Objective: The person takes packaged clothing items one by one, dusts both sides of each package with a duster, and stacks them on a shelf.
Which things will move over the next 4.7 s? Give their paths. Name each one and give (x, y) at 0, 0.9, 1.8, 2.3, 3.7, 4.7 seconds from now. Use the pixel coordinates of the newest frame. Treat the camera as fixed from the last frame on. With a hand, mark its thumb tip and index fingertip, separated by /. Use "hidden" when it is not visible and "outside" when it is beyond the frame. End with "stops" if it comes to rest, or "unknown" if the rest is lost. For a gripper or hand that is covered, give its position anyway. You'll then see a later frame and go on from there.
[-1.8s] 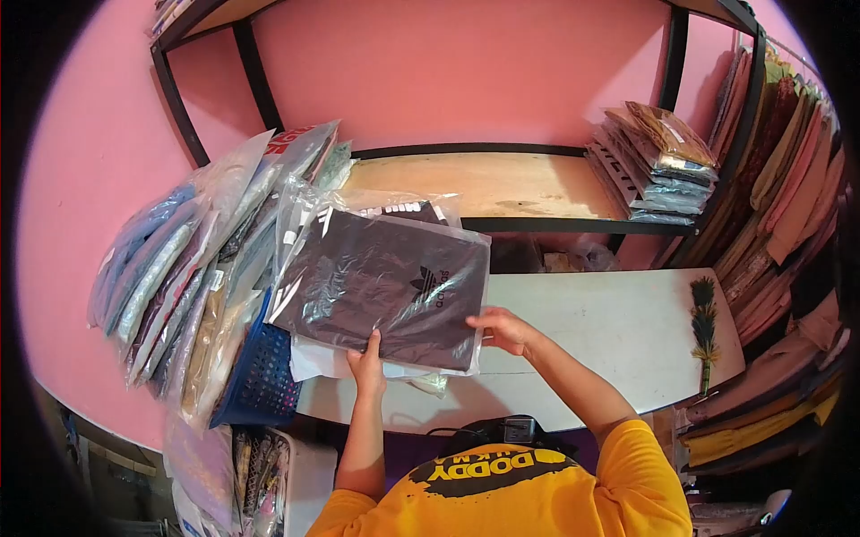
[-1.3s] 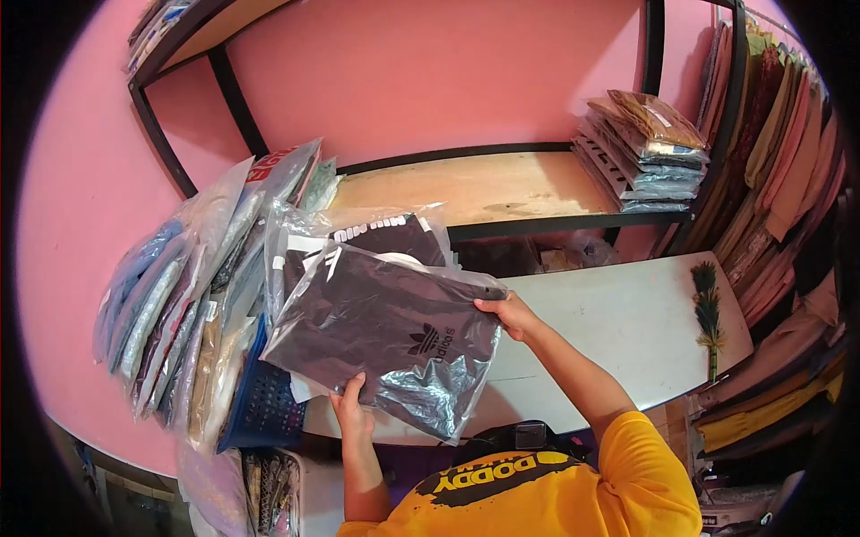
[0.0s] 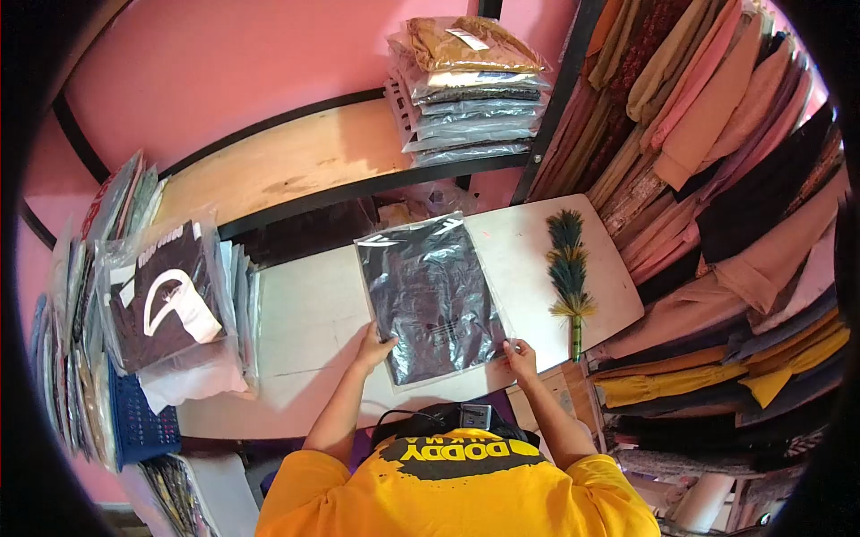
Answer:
green and yellow feather duster: (570, 278) (522, 276) (422, 301) (555, 270) (435, 309) (562, 270)
left hand: (398, 336)/(385, 317) (399, 383)/(396, 389) (401, 385)/(397, 390) (399, 336)/(387, 322) (406, 391)/(395, 385) (416, 404)/(407, 416)
right hand: (503, 342)/(505, 346) (553, 343)/(558, 342) (485, 330)/(497, 327) (572, 328)/(566, 343) (502, 344)/(514, 342) (579, 332)/(582, 339)

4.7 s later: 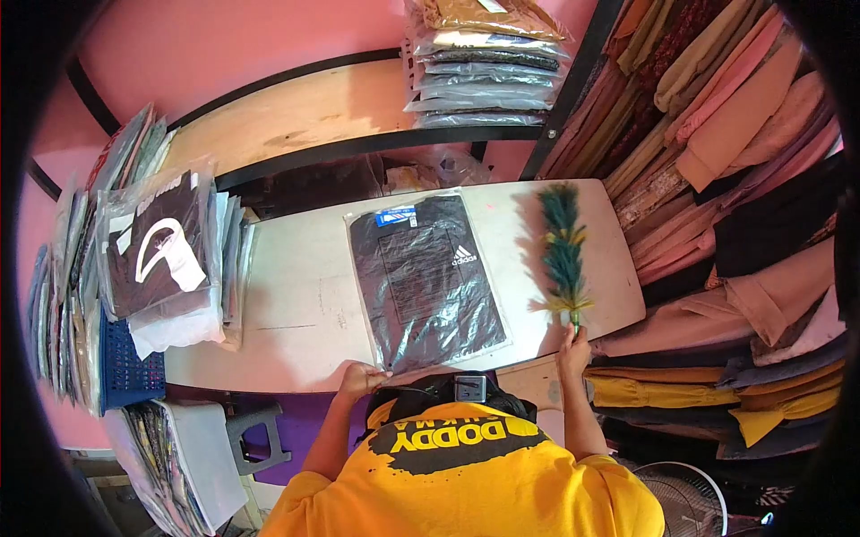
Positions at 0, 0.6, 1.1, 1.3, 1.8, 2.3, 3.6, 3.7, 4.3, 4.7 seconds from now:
bagged dark Adidas garment: (426, 283) (423, 279) (434, 269) (453, 282) (501, 57) outside (484, 10) stops
left hand: (390, 374)/(380, 385) (388, 340)/(371, 331) (387, 304)/(381, 270) (380, 299)/(368, 245) outside outside (484, 7)/outside (483, 7)/outside (363, 213)/(348, 189) (329, 364)/(303, 347)
right hand: (572, 325)/(574, 332) (497, 313)/(510, 304) (508, 289)/(490, 251) (554, 284)/(532, 234) (714, 95)/outside outside (506, 6)/outside (506, 7)/(516, 1) (545, 210)/(550, 196) (509, 329)/(519, 304)

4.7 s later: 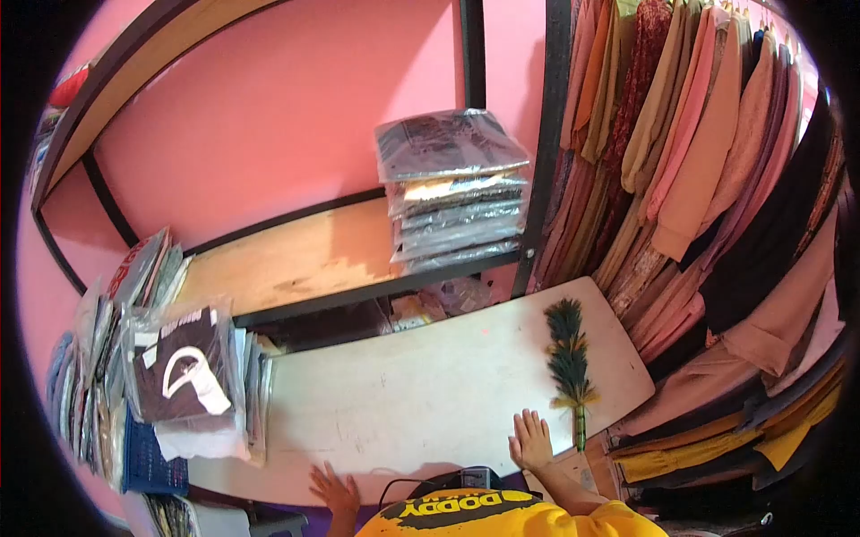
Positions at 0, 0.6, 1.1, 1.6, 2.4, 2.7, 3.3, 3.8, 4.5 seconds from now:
bagged black-and-white Miu Miu garment: (179, 365) (179, 365) (179, 365) (177, 369) (199, 421) (258, 447) (422, 405) stops
green and yellow feather duster: (570, 367) (570, 367) (570, 367) (570, 367) (570, 367) (570, 367) (570, 367) (570, 367) (420, 441)
left hand: (349, 481)/(323, 467) (342, 479)/(322, 466) (253, 482)/(256, 479) (183, 419)/(189, 413) (177, 444)/(173, 427) (214, 448)/(211, 416) (377, 437)/(365, 426) (388, 469)/(378, 468) (381, 492)/(375, 498)
right hand: (514, 439)/(520, 416) (511, 440)/(518, 418) (359, 415)/(357, 408) (215, 390)/(224, 396) (271, 387)/(252, 404) (323, 443)/(320, 425) (493, 443)/(499, 435) (536, 441)/(547, 434) (502, 460)/(512, 450)

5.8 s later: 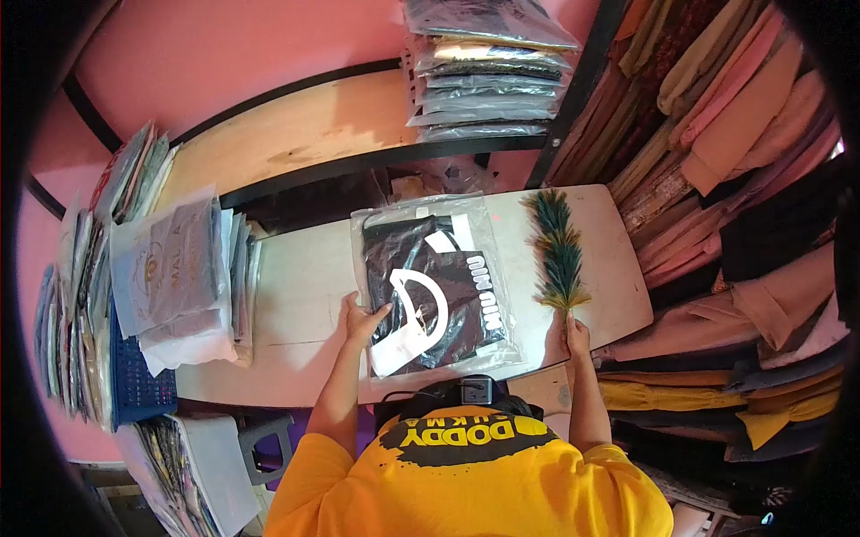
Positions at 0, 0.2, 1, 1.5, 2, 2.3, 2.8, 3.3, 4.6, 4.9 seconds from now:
bagged black-and-white Miu Miu garment: (431, 287) (430, 291) (466, 296) (459, 293) (458, 295) (457, 297) (458, 296) (458, 291) (462, 169) (464, 269)
green and yellow feather duster: (558, 262) (560, 260) (572, 261) (451, 343) (435, 273) (498, 250) (488, 341) (573, 265) (576, 273) (576, 273)
left hand: (385, 312)/(359, 297) (382, 296)/(375, 283) (485, 322)/(476, 291) (406, 365)/(394, 353) (406, 364)/(394, 356) (405, 364)/(394, 356) (405, 364)/(395, 357) (396, 306)/(379, 297) (307, 130)/(325, 128) (381, 323)/(385, 326)
right hand: (570, 312)/(565, 330) (571, 311)/(565, 329) (576, 315)/(569, 332) (521, 363)/(531, 354) (500, 318)/(516, 320) (529, 307)/(537, 316) (552, 387)/(559, 380) (579, 305)/(592, 299) (604, 173)/(587, 171) (546, 322)/(541, 322)

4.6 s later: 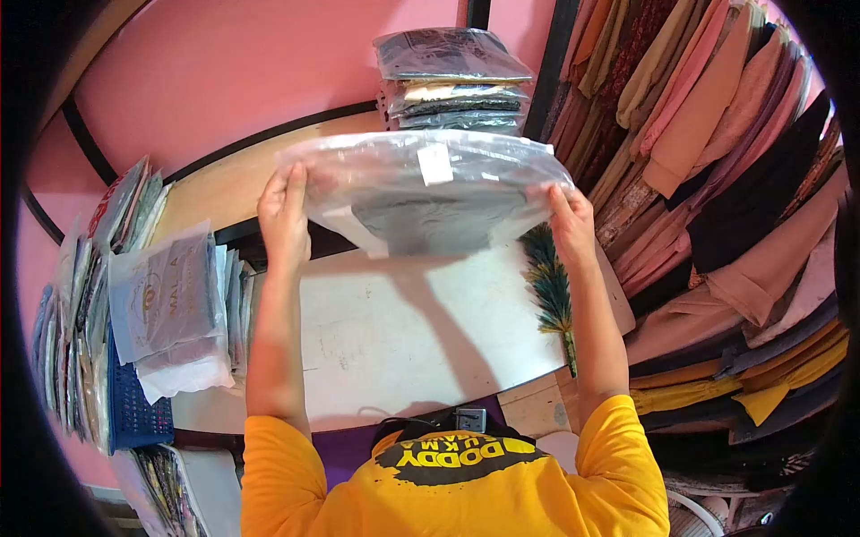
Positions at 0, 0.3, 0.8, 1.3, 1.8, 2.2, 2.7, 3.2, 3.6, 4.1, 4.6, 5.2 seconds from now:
bagged black-and-white Miu Miu garment: (427, 195) (443, 291) (441, 304) (440, 304) (442, 286) (440, 328) (436, 336) (434, 167) outside (445, 16) (443, 64) (444, 65)
left hand: (299, 167)/(313, 165) (369, 344)/(373, 347) (380, 341)/(370, 330) (391, 376)/(395, 356) (364, 282)/(363, 290) (367, 270)/(365, 289) (387, 314)/(378, 308) (354, 170)/(347, 171) outside outside (380, 24)/(375, 32) (444, 27)/(419, 13)
right hand: (554, 186)/(539, 187) (526, 335)/(520, 335) (505, 344)/(513, 340) (498, 370)/(492, 341) (521, 279)/(521, 283) (501, 241)/(501, 255) (474, 299)/(486, 296) (540, 155)/(540, 161) outside outside (483, 16)/(494, 16) (451, 27)/(467, 18)

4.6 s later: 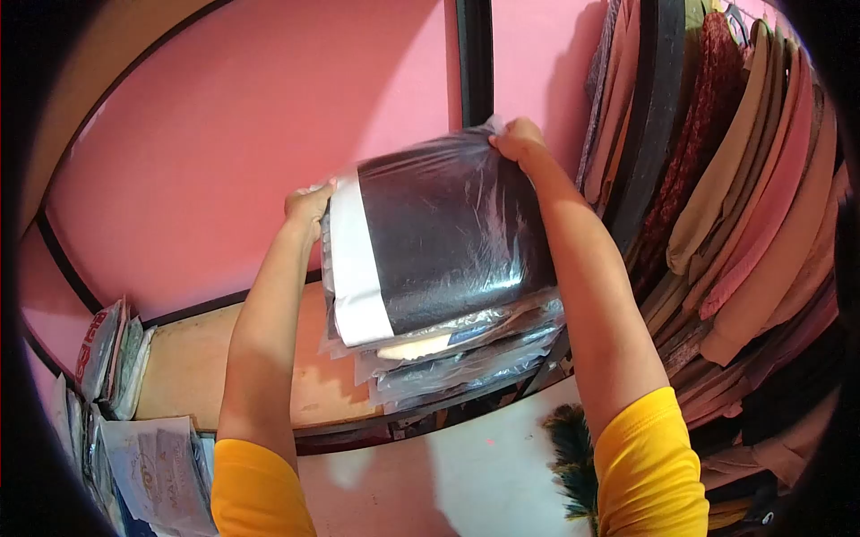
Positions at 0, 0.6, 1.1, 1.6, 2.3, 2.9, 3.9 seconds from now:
left hand: (337, 179)/(332, 190) (429, 190)/(390, 157) unknown
right hand: (489, 141)/(504, 137) (443, 176)/(465, 148) unknown

